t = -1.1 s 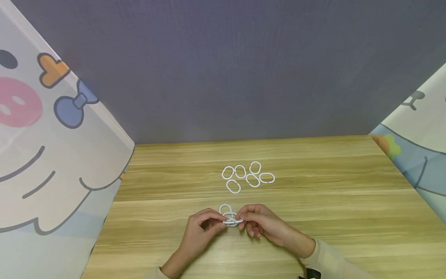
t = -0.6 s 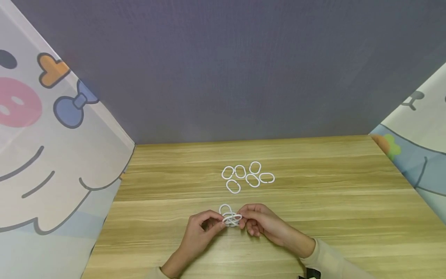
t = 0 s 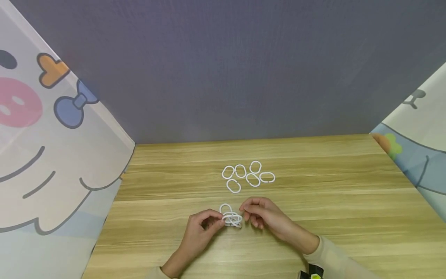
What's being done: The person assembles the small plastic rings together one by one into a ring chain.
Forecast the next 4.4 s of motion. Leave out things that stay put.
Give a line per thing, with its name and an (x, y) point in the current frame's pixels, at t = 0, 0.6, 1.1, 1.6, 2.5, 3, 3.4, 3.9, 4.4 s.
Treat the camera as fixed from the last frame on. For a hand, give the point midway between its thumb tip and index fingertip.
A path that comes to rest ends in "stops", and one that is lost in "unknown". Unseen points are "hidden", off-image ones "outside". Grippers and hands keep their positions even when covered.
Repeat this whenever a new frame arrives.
right hand: (242, 215) (255, 192) (267, 178) (269, 175) (269, 177) (268, 180) (270, 180) (272, 175) (272, 175)

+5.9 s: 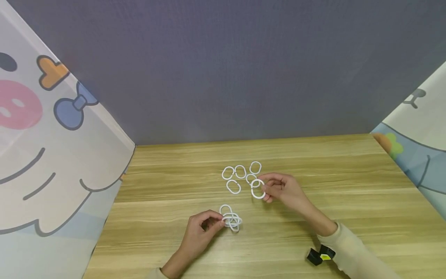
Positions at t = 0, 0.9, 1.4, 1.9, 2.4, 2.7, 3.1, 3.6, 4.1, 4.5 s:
white plastic ring: (259, 189) (245, 209) (240, 215) (240, 217) (243, 213) (246, 214) (247, 212) (244, 208) (242, 211) (241, 212)
right hand: (262, 188) (246, 207) (242, 214) (241, 218) (243, 211) (247, 212) (251, 210) (251, 213) (249, 217) (248, 218)

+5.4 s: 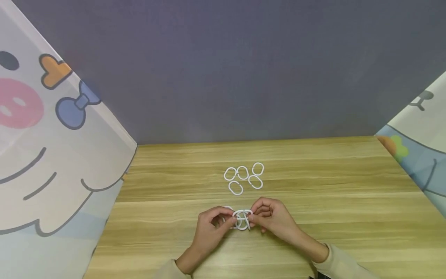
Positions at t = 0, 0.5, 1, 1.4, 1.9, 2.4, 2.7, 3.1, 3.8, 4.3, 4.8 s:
white plastic ring: (256, 182) (256, 182) (256, 182) (256, 182) (255, 183) (256, 182) (257, 182) (258, 184) (259, 185) (256, 190) (256, 195)
right hand: (249, 222) (252, 217) (258, 194) (258, 185) (255, 182) (256, 184) (256, 185) (257, 187) (260, 185) (257, 189) (258, 194)

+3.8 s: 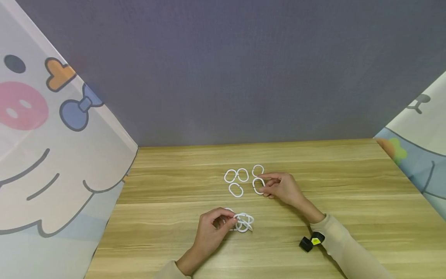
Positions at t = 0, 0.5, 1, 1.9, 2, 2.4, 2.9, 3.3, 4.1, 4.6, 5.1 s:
white plastic ring: (259, 186) (256, 192) (256, 196) (254, 204) (254, 205) (251, 210) (251, 212) (253, 209) (255, 205) (251, 206) (246, 214)
right hand: (260, 187) (258, 190) (258, 195) (257, 203) (256, 204) (253, 209) (252, 211) (254, 208) (262, 208) (259, 214) (254, 222)

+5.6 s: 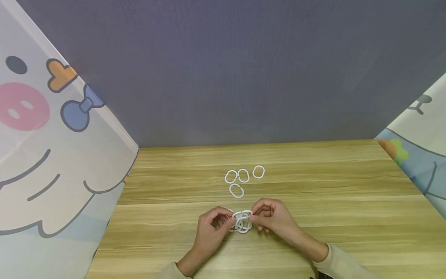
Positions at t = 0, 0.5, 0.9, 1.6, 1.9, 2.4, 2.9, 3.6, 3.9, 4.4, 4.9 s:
white plastic ring: (237, 191) (237, 191) (237, 191) (237, 191) (237, 191) (237, 191) (246, 199) (251, 201) (253, 202) (256, 197) (257, 199)
right hand: (251, 222) (255, 206) (257, 200) (251, 196) (246, 194) (243, 196) (249, 195) (252, 198) (253, 198) (257, 193) (257, 195)

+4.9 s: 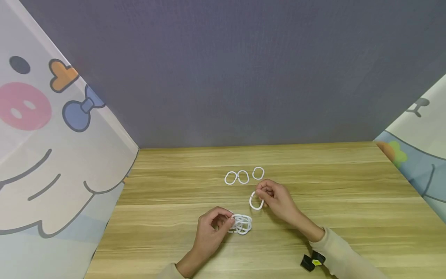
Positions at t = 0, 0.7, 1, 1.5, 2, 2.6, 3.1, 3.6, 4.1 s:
white plastic ring: (256, 200) (255, 212) (251, 217) (249, 219) (254, 209) (255, 204) (254, 203) (249, 205) (243, 213)
right hand: (257, 196) (254, 207) (249, 213) (247, 213) (254, 203) (259, 203) (260, 202) (256, 207) (250, 216)

